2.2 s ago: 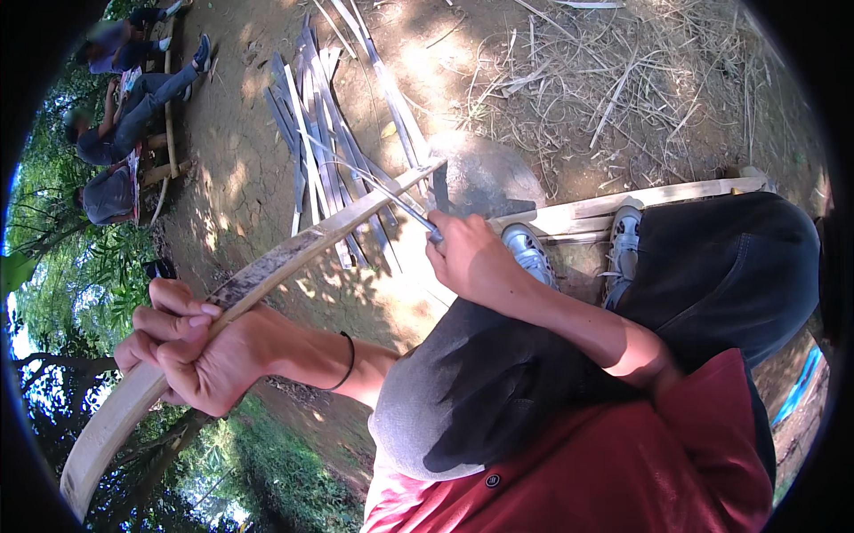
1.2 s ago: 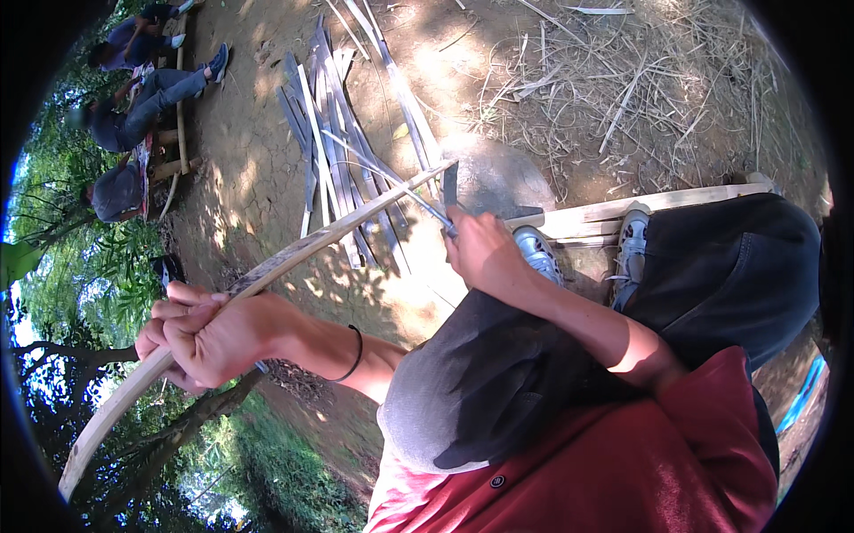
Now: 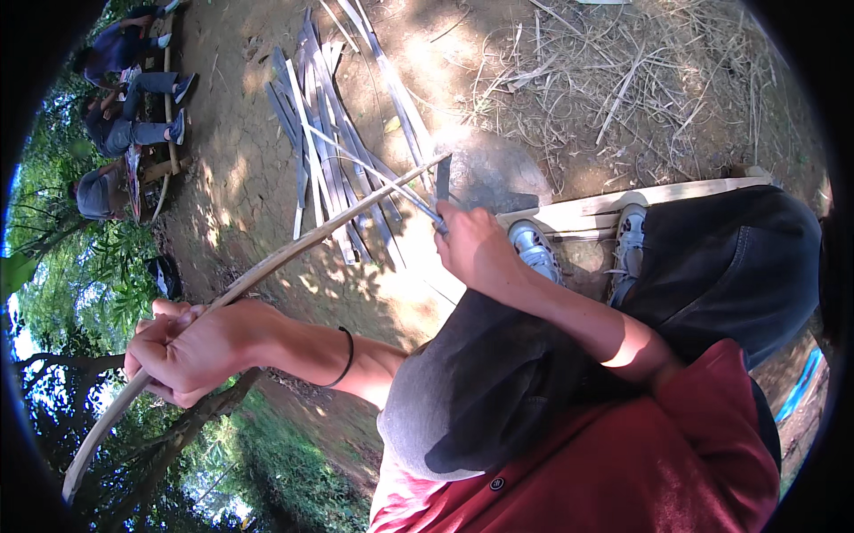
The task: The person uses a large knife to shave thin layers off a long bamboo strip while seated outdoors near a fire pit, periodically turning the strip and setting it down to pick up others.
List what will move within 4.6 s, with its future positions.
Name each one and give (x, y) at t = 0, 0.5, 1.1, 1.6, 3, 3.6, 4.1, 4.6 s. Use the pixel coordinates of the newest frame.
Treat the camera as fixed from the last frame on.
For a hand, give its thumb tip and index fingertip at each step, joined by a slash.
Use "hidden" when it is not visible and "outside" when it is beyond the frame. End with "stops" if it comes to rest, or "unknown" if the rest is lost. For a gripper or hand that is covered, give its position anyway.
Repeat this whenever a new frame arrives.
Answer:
long bamboo strip: (278, 260) (262, 275) (151, 353) (162, 367) (250, 286) (253, 289) (233, 285) (239, 293)
large knife with reddish handle: (403, 191) (435, 176) (404, 160) (351, 212) (403, 174) (443, 160) (429, 138) (379, 189)
left hand: (141, 333)/(165, 347) (137, 328)/(169, 343) (155, 308)/(166, 333) (164, 322)/(180, 346) (147, 324)/(170, 338) (143, 327)/(162, 334) (174, 318)/(158, 337) (191, 344)/(167, 344)
right hand: (444, 238)/(448, 224) (462, 215)/(468, 203) (427, 179)/(444, 216) (383, 255)/(407, 257) (432, 215)/(442, 206) (457, 193)/(467, 187) (444, 171)/(454, 171) (410, 228)/(414, 212)

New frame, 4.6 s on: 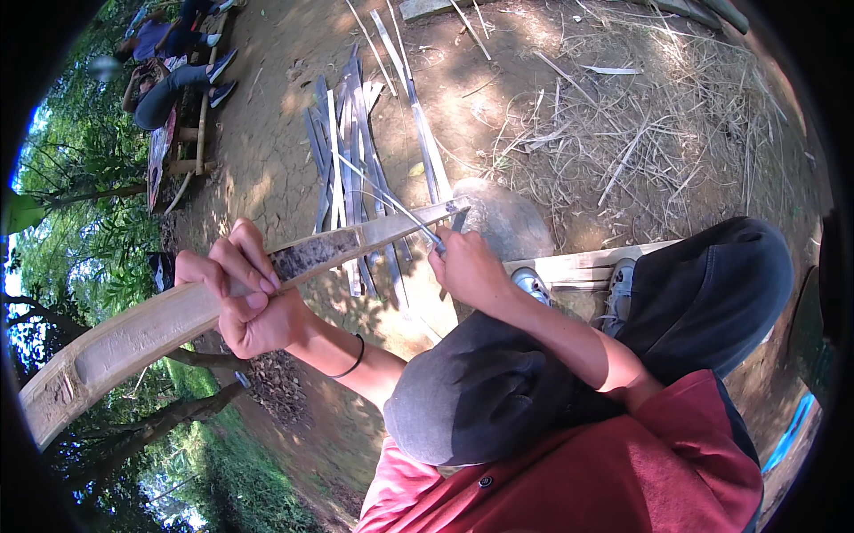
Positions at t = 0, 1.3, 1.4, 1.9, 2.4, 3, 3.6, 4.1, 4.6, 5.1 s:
long bamboo strip: (304, 257) (339, 249) (339, 242) (309, 225) (226, 184) (234, 113) (317, 118) (350, 91) (384, 89) (400, 83)
large knife with reddish handle: (411, 216) (460, 206) (433, 208) (477, 185) (541, 81) outside (541, 53) (493, 114) (458, 127) (450, 134)
left hand: (247, 289)/(219, 286) (266, 294)/(232, 292) (268, 292)/(237, 293) (257, 249)/(231, 240) (206, 166)/(190, 138) (175, 104)/(217, 70) (260, 73)/(269, 74) (269, 26)/(300, 50) (293, 26)/(329, 43) (301, 28)/(339, 62)
right hand: (433, 254)/(438, 241) (471, 234)/(478, 231) (455, 243)/(461, 237) (488, 210)/(498, 212) (549, 117)/(562, 138) (644, 20)/(661, 54) (563, 97)/(583, 124) (491, 137)/(509, 167) (463, 161)/(471, 167) (462, 171)/(470, 179)

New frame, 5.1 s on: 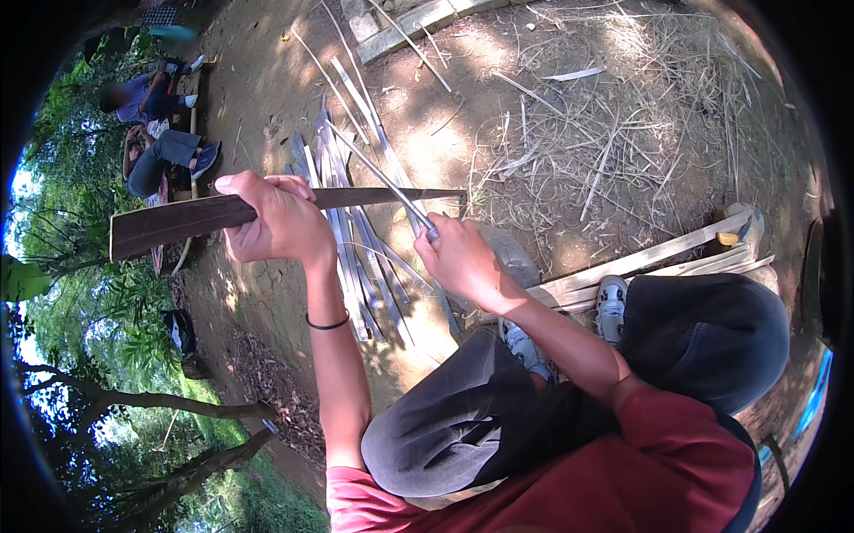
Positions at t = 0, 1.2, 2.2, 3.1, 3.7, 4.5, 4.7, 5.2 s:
long bamboo strip: (327, 199) (344, 210) (341, 211) (288, 196) (293, 194) (254, 218) (255, 250) (259, 276)
large knife with reddish handle: (406, 201) (392, 207) (454, 208) (538, 133) (417, 172) (322, 211) (317, 232) (315, 236)
left hand: (226, 171)/(269, 192) (246, 193)/(282, 221) (242, 192)/(270, 223) (204, 178)/(214, 160) (213, 168)/(216, 141) (130, 184)/(178, 168) (122, 225)/(178, 200) (129, 276)/(185, 248)
right hand: (423, 237)/(433, 240) (418, 242)/(428, 241) (453, 232)/(463, 233) (536, 156)/(540, 174) (433, 206)/(451, 220) (344, 258)/(373, 259) (347, 281)/(361, 269) (353, 284)/(372, 276)

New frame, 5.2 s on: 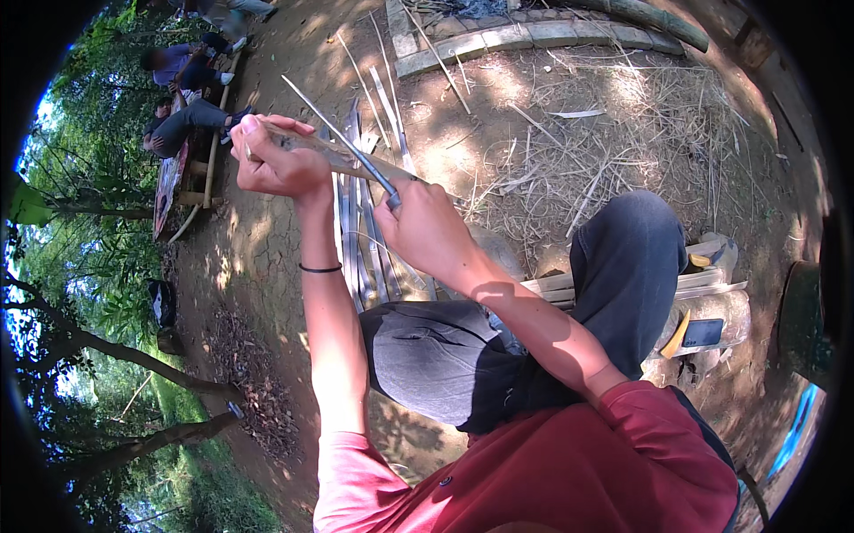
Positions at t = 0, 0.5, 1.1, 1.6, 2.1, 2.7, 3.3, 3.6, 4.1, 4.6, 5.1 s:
long bamboo strip: (339, 160) (354, 144) (388, 113) (261, 25) (319, 213) (324, 258) (324, 257) (335, 256) (344, 253) stops
large knife with reddish handle: (368, 165) (411, 109) (369, 45) hidden (525, 60) (509, 241) (445, 242) (426, 257) (419, 257) (446, 253) (463, 259)
left hand: (243, 124)/(289, 127) (261, 84)/(309, 79) (329, 175)/(372, 175) (406, 139)/(426, 110) (240, 285)/(254, 259) (231, 275)/(273, 279) (222, 242)/(261, 257) (229, 234)/(268, 253) (235, 232)/(276, 250) (238, 222)/(274, 240) (245, 222)/(283, 237)
right hand: (389, 205)/(401, 208) (398, 164)/(420, 157) (377, 96)/(391, 95) outside (507, 90)/(516, 97) (508, 253)/(510, 270) (451, 263)/(457, 267) (437, 281)/(444, 280) (441, 282)/(447, 277) (453, 279)/(459, 280) (463, 280)/(469, 280)

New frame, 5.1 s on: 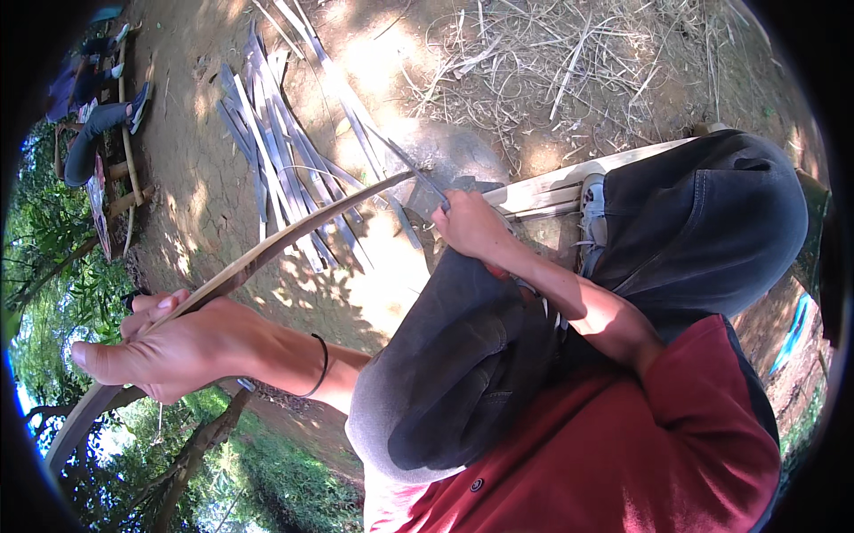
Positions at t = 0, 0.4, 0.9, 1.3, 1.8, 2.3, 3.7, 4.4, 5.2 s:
long bamboo strip: (233, 273) (218, 299) (225, 294) (223, 293) (221, 295) (225, 290) (222, 293) (223, 303) (247, 272)
large knife with reddish handle: (424, 179) (410, 190) (400, 186) (425, 180) (430, 191) (438, 190) (441, 191) (433, 188) (360, 221)
left hand: (79, 355)/(133, 324) (86, 381)/(140, 363) (97, 392)/(148, 360) (99, 379)/(161, 359) (102, 378)/(151, 354) (98, 378)/(148, 352) (95, 369)/(146, 349) (109, 381)/(141, 355) (120, 378)/(172, 357)
right hand: (432, 210)/(439, 205) (430, 217)/(440, 213) (419, 218)/(429, 213) (442, 207)/(450, 200) (448, 217)/(456, 208) (458, 220)/(467, 213) (468, 219)/(476, 215) (457, 218)/(465, 213) (401, 263)/(407, 255)

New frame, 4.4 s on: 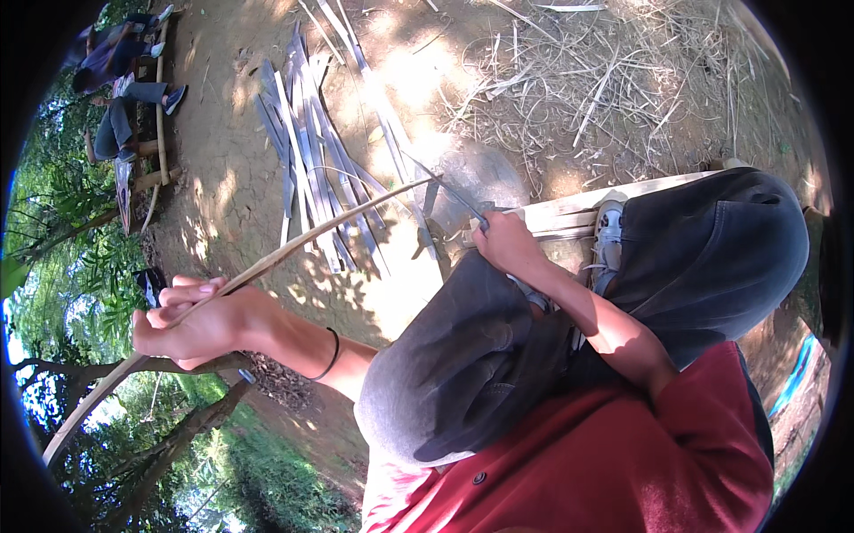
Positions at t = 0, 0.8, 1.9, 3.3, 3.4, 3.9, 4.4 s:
long bamboo strip: (259, 268) (287, 242) (290, 242) (298, 243) (292, 254) (304, 245) (315, 244)
large knife with reddish handle: (460, 200) (393, 216) (362, 223) (393, 205) (375, 224) (386, 207) (428, 192)
left hand: (130, 319)/(169, 302) (144, 316)/(202, 307) (126, 331)/(189, 323) (106, 323)/(170, 320) (106, 311)/(170, 316) (112, 325)/(170, 335) (130, 329)/(185, 342)
right hand: (479, 231)/(488, 227) (426, 257)/(432, 252) (403, 267)/(418, 253) (427, 239)/(435, 233) (413, 254)/(422, 247) (417, 242)/(427, 237) (448, 225)/(456, 219)

